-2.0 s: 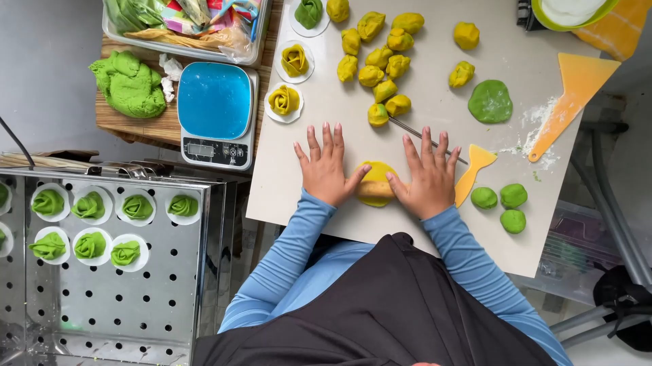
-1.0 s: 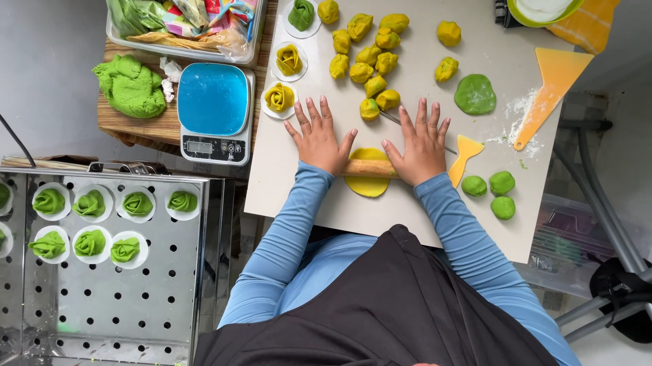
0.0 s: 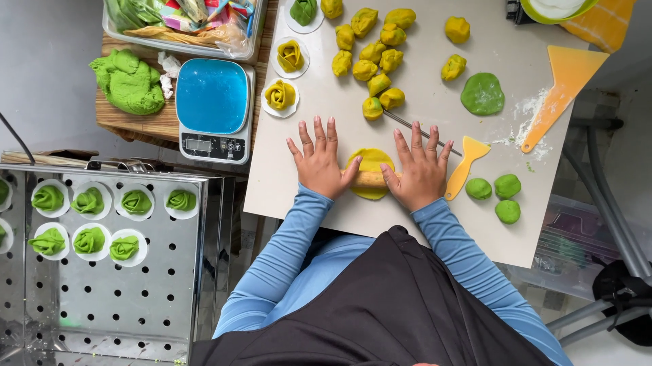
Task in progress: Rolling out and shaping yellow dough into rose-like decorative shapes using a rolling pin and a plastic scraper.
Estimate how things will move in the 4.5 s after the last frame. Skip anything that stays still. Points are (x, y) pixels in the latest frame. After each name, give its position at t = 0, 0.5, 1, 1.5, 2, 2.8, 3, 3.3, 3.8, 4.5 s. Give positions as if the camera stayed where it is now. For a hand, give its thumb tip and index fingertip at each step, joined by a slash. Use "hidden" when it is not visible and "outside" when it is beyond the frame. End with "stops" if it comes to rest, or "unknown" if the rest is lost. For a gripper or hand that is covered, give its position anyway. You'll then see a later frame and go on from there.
wooden rolling pin: (371, 179) (371, 165) (371, 157) (373, 154) (370, 173) (376, 146) (375, 147) (375, 150) (372, 159) (372, 183)
left hand: (359, 158)/(332, 119) (359, 134)/(328, 96) (358, 117)/(326, 80) (358, 103)/(325, 68) (359, 146)/(328, 112) (359, 94)/(332, 56) (360, 96)/(333, 58) (361, 101)/(331, 66) (357, 118)/(326, 82) (358, 166)/(340, 137)
right hand: (382, 165)/(396, 132) (384, 141)/(402, 105) (386, 126)/(408, 88) (388, 115)/(413, 74) (381, 159)/(399, 125) (384, 100)/(412, 59) (381, 103)/(411, 61) (380, 112)/(408, 72) (378, 129)/(406, 87) (377, 181)/(395, 143)

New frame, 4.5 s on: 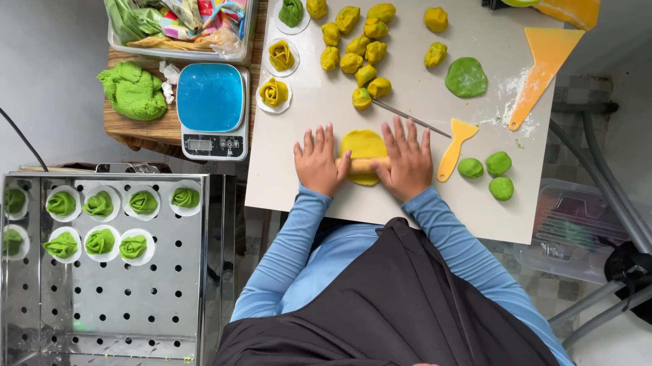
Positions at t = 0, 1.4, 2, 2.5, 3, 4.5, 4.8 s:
wooden rolling pin: (364, 166) (452, 147) (444, 147) (443, 146) (442, 146) (439, 148) (395, 158)
flat yellow dough sheet: (363, 158) (380, 172) (360, 155) stops
left hand: (350, 151)/(330, 124) (378, 166)/(375, 162) (367, 181)/(338, 146) (362, 186)/(339, 152) (361, 192)/(340, 156) (396, 185)/(389, 151) (340, 171)/(346, 163)
right hand: (368, 163)/(382, 124) (455, 183)/(477, 163) (450, 182)/(471, 163) (449, 181)/(471, 162) (449, 182)/(470, 162) (447, 182)/(467, 163) (416, 186)/(429, 163)

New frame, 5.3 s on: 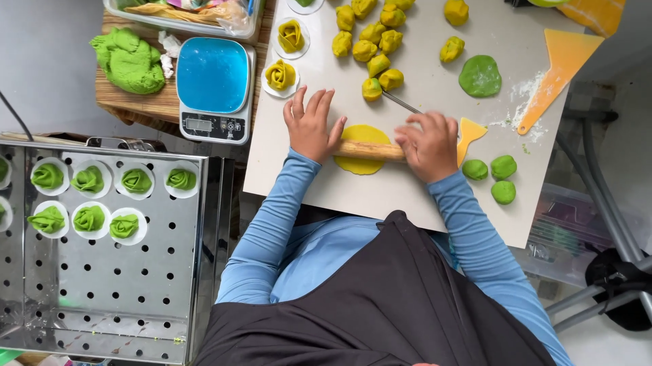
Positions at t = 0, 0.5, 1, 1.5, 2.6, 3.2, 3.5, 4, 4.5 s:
wooden rolling pin: (373, 151) (364, 153) (362, 165) (367, 148) (372, 123) (371, 131) (369, 137) (366, 157) (364, 169)
left hand: (344, 115)/(332, 92) (333, 127)/(325, 104) (332, 152)/(319, 122) (356, 114)/(329, 78) (354, 65)/(325, 27) (353, 82)/(322, 45) (352, 91)/(321, 56) (354, 132)/(328, 98) (355, 158)/(333, 127)
right hand: (396, 138)/(401, 133) (390, 126)/(395, 105) (390, 155)/(392, 132) (382, 116)/(398, 84) (386, 66)/(400, 35) (386, 86)/(403, 51) (385, 99)/(399, 62) (375, 139)/(389, 103) (372, 165)/(379, 135)

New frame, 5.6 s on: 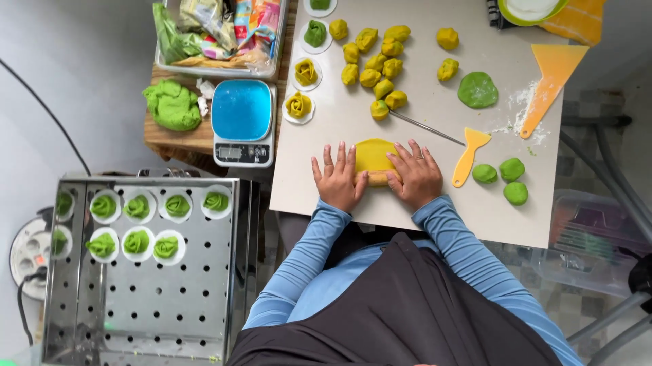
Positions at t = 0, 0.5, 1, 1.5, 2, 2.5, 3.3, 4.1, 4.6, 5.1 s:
wooden rolling pin: (378, 178) (377, 179) (380, 182) (378, 173) (381, 146) (380, 142) (386, 151) (388, 137) (387, 140) (388, 154)
left hand: (368, 172)/(354, 146) (369, 177)/(360, 149) (370, 177)/(355, 149) (368, 159)/(347, 126) (363, 107)/(340, 77) (361, 95)/(338, 65) (375, 130)/(353, 102) (360, 106)/(344, 77) (352, 108)/(354, 109) (349, 141)/(355, 139)
right hand: (386, 174)/(389, 154) (388, 173)/(393, 152) (390, 176)/(391, 159) (389, 163)/(394, 139) (393, 113)/(397, 86) (395, 100)/(398, 73) (377, 135)/(379, 106) (373, 109)/(386, 71) (373, 115)/(383, 79) (374, 142)/(382, 110)

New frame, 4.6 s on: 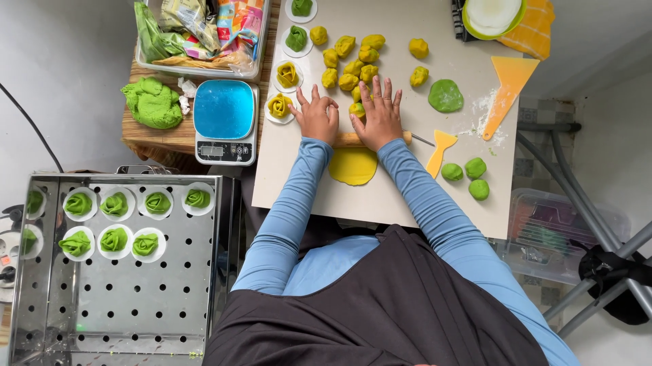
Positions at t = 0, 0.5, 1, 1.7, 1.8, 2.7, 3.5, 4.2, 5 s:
wooden rolling pin: (365, 139) (365, 151) (349, 160) (399, 71) stops
left hand: (332, 109)/(334, 110) (329, 139)/(335, 137) (309, 156)/(294, 152) (305, 155)/(292, 149) (307, 154)/(295, 150) (335, 174)/(327, 167) (337, 175)/(326, 162) (343, 178)/(329, 160) (336, 177)/(334, 168)
right hand: (351, 115)/(361, 82) (353, 140)/(359, 110) (375, 170)/(375, 149) (396, 104)/(399, 79) (394, 101)/(396, 76) (334, 179)/(343, 175) (335, 180)/(344, 176) (341, 189)/(349, 183) (346, 187)/(353, 183)

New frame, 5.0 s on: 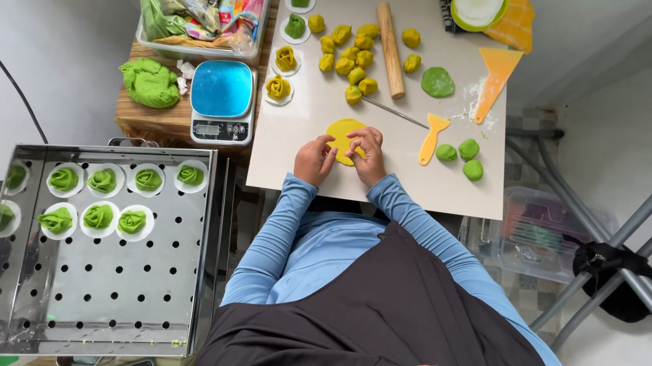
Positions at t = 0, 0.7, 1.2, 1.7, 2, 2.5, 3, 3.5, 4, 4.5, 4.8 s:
left hand: (334, 148)/(333, 139) (339, 151)/(334, 150) (337, 151)/(334, 151) (339, 149)/(339, 149) (341, 152)/(341, 152) (343, 155)/(344, 151) (342, 159)/(345, 149) (342, 161)/(346, 149) (341, 157)/(343, 148) (342, 153)/(343, 148) (338, 148)/(337, 137)
right hand: (345, 154)/(351, 152) (345, 147)/(349, 149) (349, 143)/(351, 146) (342, 151)/(338, 149) (344, 153)/(341, 151) (348, 150)/(344, 150) (345, 150)/(342, 147) (349, 147)/(347, 146) stops

